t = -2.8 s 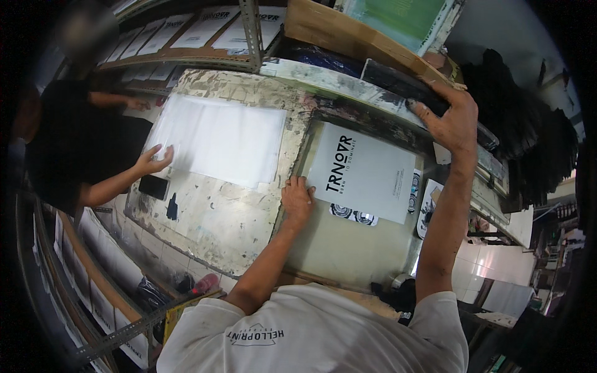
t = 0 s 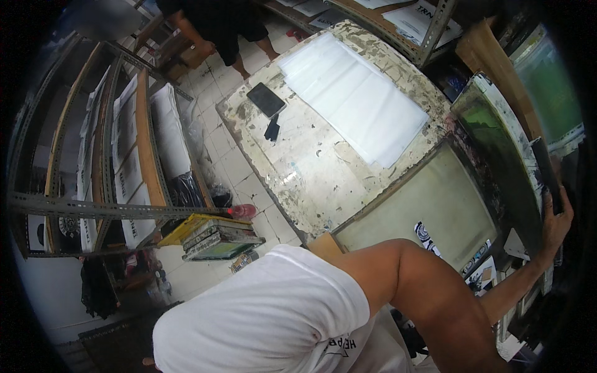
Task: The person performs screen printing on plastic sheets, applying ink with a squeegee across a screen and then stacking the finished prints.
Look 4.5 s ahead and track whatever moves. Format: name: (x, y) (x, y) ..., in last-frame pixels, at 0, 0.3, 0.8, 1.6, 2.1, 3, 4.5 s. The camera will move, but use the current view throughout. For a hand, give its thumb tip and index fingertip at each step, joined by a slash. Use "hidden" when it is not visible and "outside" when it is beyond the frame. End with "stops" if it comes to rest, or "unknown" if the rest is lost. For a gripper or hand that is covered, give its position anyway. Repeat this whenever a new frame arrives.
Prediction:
screen printing frame: (504, 159) (505, 160) (504, 159) (502, 154) (504, 154) (517, 164) (464, 202)
black squeegee: (546, 175) (547, 173) (549, 178) (545, 171) (544, 171) (544, 168) (449, 232)
translucent plastic sheet: (354, 98) (354, 98) (354, 98) (356, 101) (357, 99) (439, 188) hidden
right hand: (550, 193)/(559, 185) (550, 194)/(558, 184) (551, 195)/(558, 185) (545, 193)/(558, 184) (543, 189)/(558, 186) (542, 187)/(557, 177) (453, 242)/(463, 225)

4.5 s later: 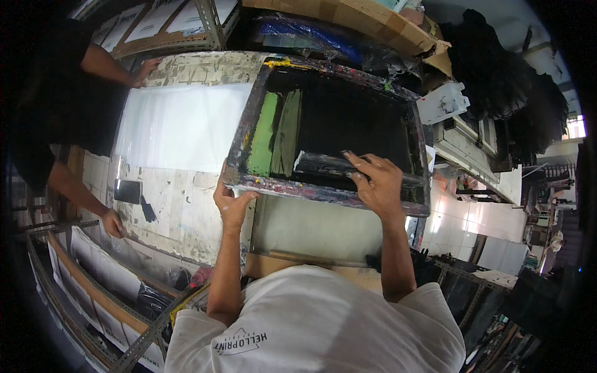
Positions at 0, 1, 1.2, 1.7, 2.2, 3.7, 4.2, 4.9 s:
screen printing frame: (334, 131) (320, 133) (326, 134) (329, 119) (362, 74) (335, 65) stops
black squeegee: (340, 170) (358, 85) (356, 103) (362, 162) (383, 49) (388, 48) stops
translucent plastic sheet: hidden hidden hidden hidden (347, 141) (70, 83) stops
left hand: (260, 191)/(234, 164) (264, 203)/(238, 178) (262, 201)/(237, 178) (247, 162)/(215, 141) (287, 167)/(277, 161) (215, 160)/(204, 152) (241, 156)/(236, 151) (238, 156)/(234, 154)
right hand: (353, 174)/(348, 153) (352, 89)/(348, 72) (352, 108)/(345, 92) (354, 182)/(362, 145) (386, 76)/(397, 41) (394, 69)/(406, 38) stops

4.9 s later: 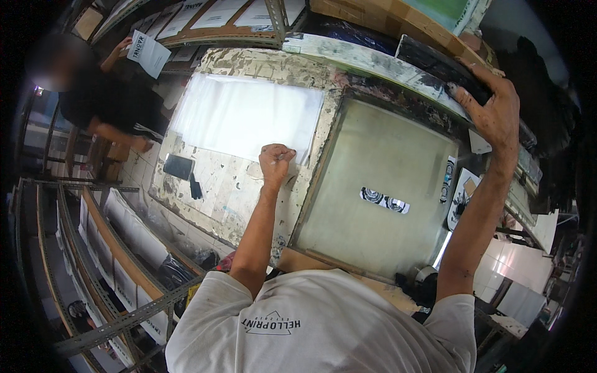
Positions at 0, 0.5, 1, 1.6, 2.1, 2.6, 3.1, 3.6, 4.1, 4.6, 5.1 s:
screen printing frame: (396, 82) (396, 81) (398, 81) (411, 89) (433, 90) (430, 92) (389, 141) (380, 145) stops
black squeegee: (446, 70) (445, 70) (446, 71) (444, 70) (446, 68) (445, 68) (401, 177) (412, 106) (388, 195) (390, 196) (411, 106)
translucent plastic sheet: (250, 119) (251, 119) (252, 119) (350, 144) (402, 151) (406, 157) hidden hidden hidden hidden hidden
left hand: (294, 154)/(290, 151) (304, 161)/(300, 152) (281, 137)/(279, 137) (365, 176)/(370, 161) (408, 193)/(418, 182) (410, 198)/(420, 182) (310, 176)/(279, 140) (315, 202)/(289, 171) (317, 198)/(290, 168) (316, 199)/(293, 170) (315, 203)/(291, 171)
right hand: (449, 92)/(462, 64) (450, 95)/(463, 66) (449, 92)/(461, 64) (445, 90)/(459, 64) (448, 83)/(463, 60) (447, 87)/(463, 64) (414, 184)/(416, 164) (410, 106)/(409, 94) (390, 201)/(387, 183) (381, 203)/(384, 174) (404, 115)/(404, 90)

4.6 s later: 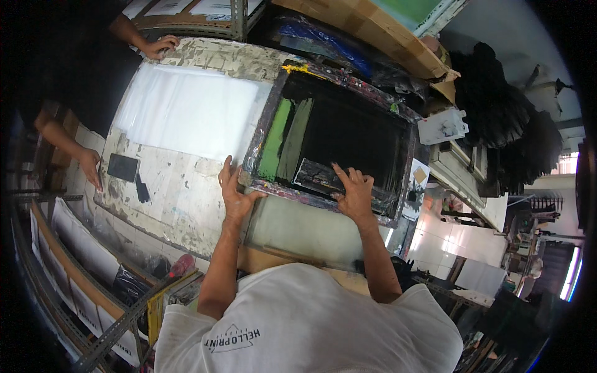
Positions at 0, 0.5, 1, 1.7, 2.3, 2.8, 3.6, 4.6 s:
screen printing frame: (331, 142) (330, 139) (332, 140) (381, 114) (386, 96) (380, 90) (366, 86) (362, 84)
black squeegee: (342, 186) (361, 100) (359, 130) (405, 108) (419, 87) (412, 81) (404, 70) (404, 70)
translucent plastic sheet: hidden hidden hidden (375, 168) (342, 152) (234, 146) (159, 175) (159, 175)
left hand: (267, 194)/(243, 165) (267, 198)/(241, 167) (266, 194)/(239, 166) (283, 141)/(269, 133) (276, 147)/(275, 147) (222, 134)/(214, 121) outside (290, 168)/(279, 146)
right hand: (334, 194)/(335, 166) (354, 109)/(356, 85) (354, 135)/(349, 119) (385, 122)/(399, 92) (401, 91)/(414, 68) (405, 92)/(415, 67) (410, 84)/(423, 63) (414, 90)/(425, 66)

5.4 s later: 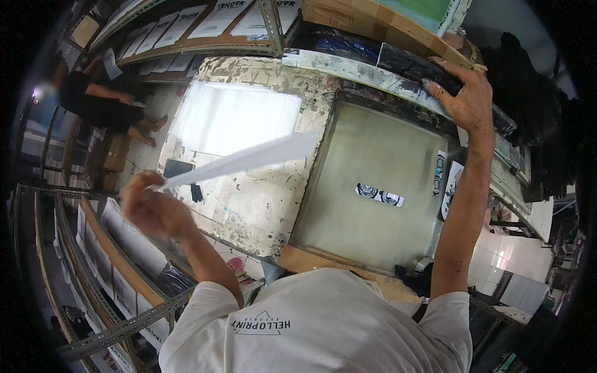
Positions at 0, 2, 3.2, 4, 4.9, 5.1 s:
screen printing frame: (396, 89) (416, 88) (379, 143) (372, 146) (384, 142) (393, 125)
black squeegee: (429, 75) (427, 63) (393, 167) (401, 118) (392, 185) (414, 130)
translucent plastic sheet: (243, 160) (388, 154) hidden hidden hidden (386, 167)
left hand: (151, 195)/(143, 179) (408, 196)/(413, 174) (310, 172)/(280, 141) (311, 201)/(287, 175) (306, 176)/(277, 151) (304, 143)/(272, 121)
right hand: (427, 85)/(435, 61) (424, 73)/(439, 54) (398, 174)/(398, 151) (394, 124)/(394, 100) (387, 194)/(390, 166) (407, 156)/(418, 119)

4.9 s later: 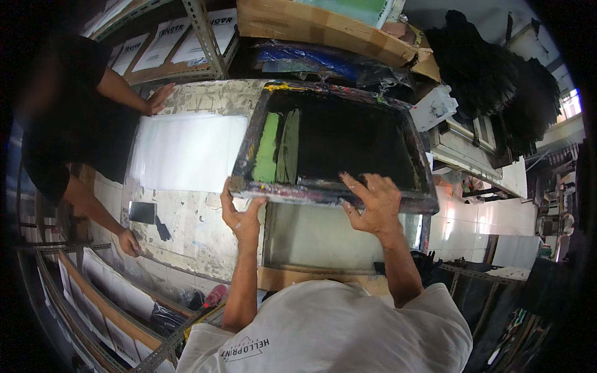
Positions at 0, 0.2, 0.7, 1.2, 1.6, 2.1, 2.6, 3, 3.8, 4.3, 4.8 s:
screen printing frame: (334, 147) (338, 130) (342, 82) (335, 75) (333, 75) (332, 80) (332, 81) (331, 81) (336, 79) (327, 74) (340, 69)
black squeegee: (350, 188) (361, 130) (374, 62) (371, 52) (369, 53) (371, 52) (375, 43) (371, 40) (368, 45) (372, 38) (368, 38)
translucent plastic sheet: hidden (339, 174) (347, 155) (298, 155) (216, 176) (93, 169) (93, 169) (93, 169) (93, 169) hidden hidden
translucent plastic sheet: (188, 152) (188, 152) (188, 152) (188, 152) (188, 152) (188, 152) (188, 152) (188, 152) (188, 152) (193, 151) (305, 150)
left hand: (263, 196)/(230, 177) (253, 165)/(218, 148) (297, 185)/(290, 182) (236, 181)/(236, 182) (167, 213)/(160, 215) (267, 266)/(263, 262) (268, 310)/(266, 311) (263, 329)/(263, 328) (227, 183)/(218, 175) (227, 171)/(225, 166) (320, 174)/(318, 154)
right hand: (347, 199)/(344, 171) (359, 157)/(363, 118) (366, 76)/(376, 50) (371, 66)/(383, 42) (373, 66)/(385, 43) (383, 64)/(393, 42) (392, 52)/(399, 35) (385, 53)/(388, 32) (375, 59)/(387, 40) (381, 50)/(386, 28) (378, 52)/(384, 30)

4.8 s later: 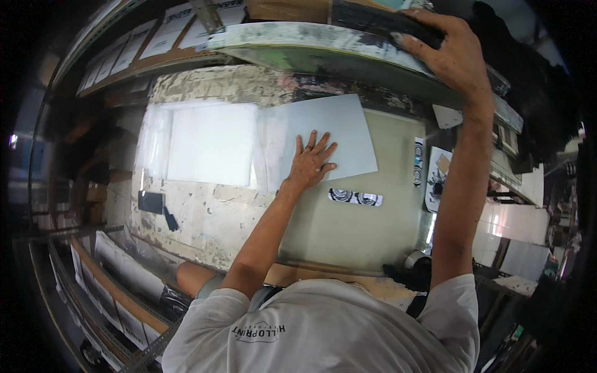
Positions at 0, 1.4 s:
screen printing frame: (359, 58) (341, 138)
black squeegee: (392, 23) (364, 161)
left hand: (334, 168)/(334, 145) (274, 179)/(233, 148)
right hand: (404, 41)/(410, 15) (380, 169)/(378, 143)

